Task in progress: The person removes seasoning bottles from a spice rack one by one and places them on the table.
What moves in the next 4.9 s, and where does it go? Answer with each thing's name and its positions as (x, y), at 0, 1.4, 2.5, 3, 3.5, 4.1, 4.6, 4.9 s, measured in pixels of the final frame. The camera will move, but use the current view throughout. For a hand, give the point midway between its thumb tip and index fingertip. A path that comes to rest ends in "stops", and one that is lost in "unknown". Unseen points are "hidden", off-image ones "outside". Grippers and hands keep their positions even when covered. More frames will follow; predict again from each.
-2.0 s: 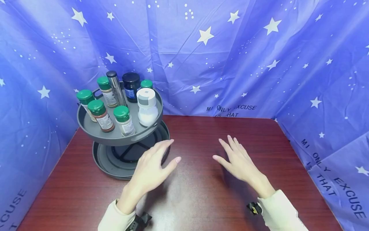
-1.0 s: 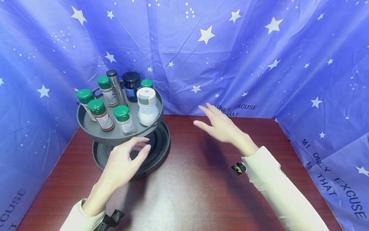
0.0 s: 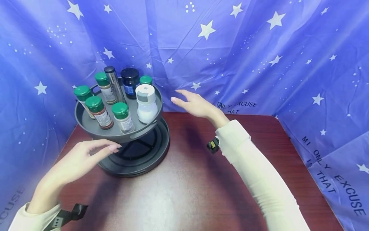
left hand: (121, 147) (86, 106) (82, 96) (85, 95) (92, 91) (96, 95) stops
right hand: (179, 93) (165, 95) (165, 96) (163, 87) (159, 79) (140, 65) (130, 74) (126, 78)

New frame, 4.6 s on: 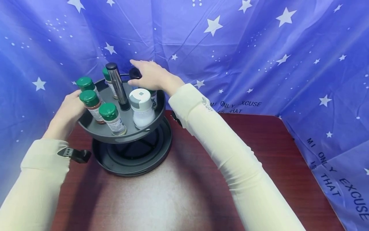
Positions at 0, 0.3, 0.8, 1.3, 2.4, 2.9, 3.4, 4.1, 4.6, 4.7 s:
dark jar with blue label: (135, 74) (134, 76) (137, 76) (139, 76) (151, 71) (162, 74) (177, 81) (196, 84) (209, 94) (211, 96)
right hand: (132, 70) (128, 74) (137, 73) (139, 73) (150, 62) (159, 60) (176, 66) (196, 71) (210, 82) (211, 84)

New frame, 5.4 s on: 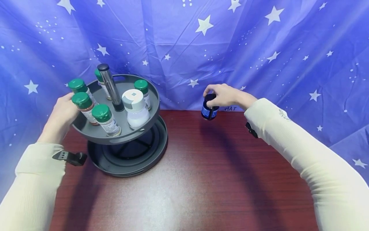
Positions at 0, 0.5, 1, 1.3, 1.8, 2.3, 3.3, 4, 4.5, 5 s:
dark jar with blue label: (210, 108) (210, 116) (210, 122) (208, 125) (207, 127) (207, 128) (208, 129) stops
right hand: (211, 100) (211, 110) (211, 117) (211, 121) (209, 124) (210, 124) (209, 127) (207, 116) (203, 104) (195, 90)

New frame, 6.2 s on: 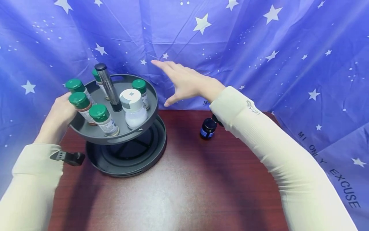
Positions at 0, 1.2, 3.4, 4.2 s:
green-capped spice bottle: (141, 92) (144, 99) (153, 82) (173, 78)
right hand: (162, 83) (140, 96) (156, 78) (175, 72)

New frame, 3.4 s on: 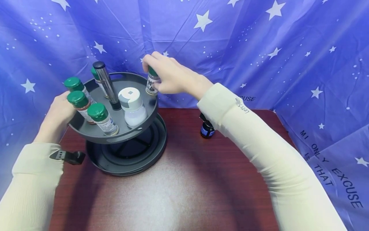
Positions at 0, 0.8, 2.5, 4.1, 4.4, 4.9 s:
green-capped spice bottle: (153, 81) (173, 76) (205, 82) (226, 102) (226, 106) (225, 113)
right hand: (156, 76) (176, 71) (209, 80) (230, 100) (231, 104) (232, 112)

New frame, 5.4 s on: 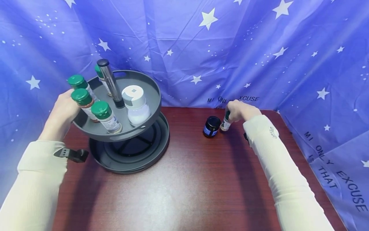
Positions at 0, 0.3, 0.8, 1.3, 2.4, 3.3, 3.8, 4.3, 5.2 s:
green-capped spice bottle: (226, 121) (225, 123) (222, 126) stops
right hand: (235, 120) (233, 122) (231, 125) (229, 126) (225, 120) (212, 109) (202, 97) (187, 94) (162, 95)

